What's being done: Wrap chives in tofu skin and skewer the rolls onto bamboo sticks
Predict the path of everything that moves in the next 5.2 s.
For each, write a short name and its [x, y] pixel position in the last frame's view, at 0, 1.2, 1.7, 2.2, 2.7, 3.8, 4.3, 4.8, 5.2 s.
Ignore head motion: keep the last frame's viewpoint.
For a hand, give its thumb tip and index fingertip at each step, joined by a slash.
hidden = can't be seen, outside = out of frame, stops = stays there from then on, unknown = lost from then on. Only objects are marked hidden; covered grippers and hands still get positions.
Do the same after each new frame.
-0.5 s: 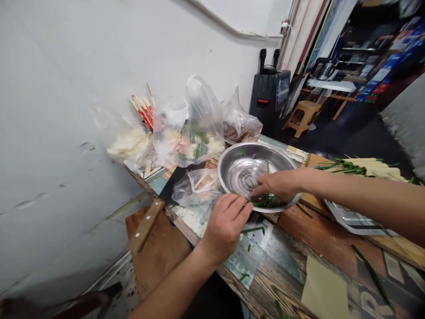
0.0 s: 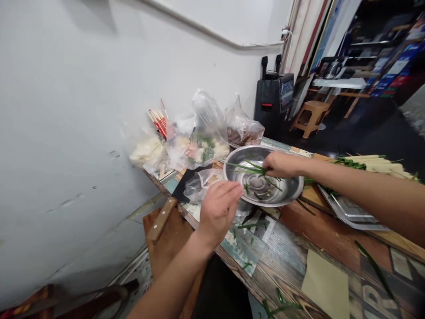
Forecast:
bunch of green chives: [256, 169] [251, 143] [248, 144] [242, 145] [252, 155] [275, 231] [267, 190] [283, 196] [284, 217]
left hand: [243, 195]/[249, 189] [246, 150]/[243, 154] [243, 148]/[241, 153] [236, 151]/[236, 158] [254, 153]/[259, 162] [266, 242]/[266, 249] [264, 200]/[263, 204] [286, 204]/[281, 212] [295, 225]/[288, 231]

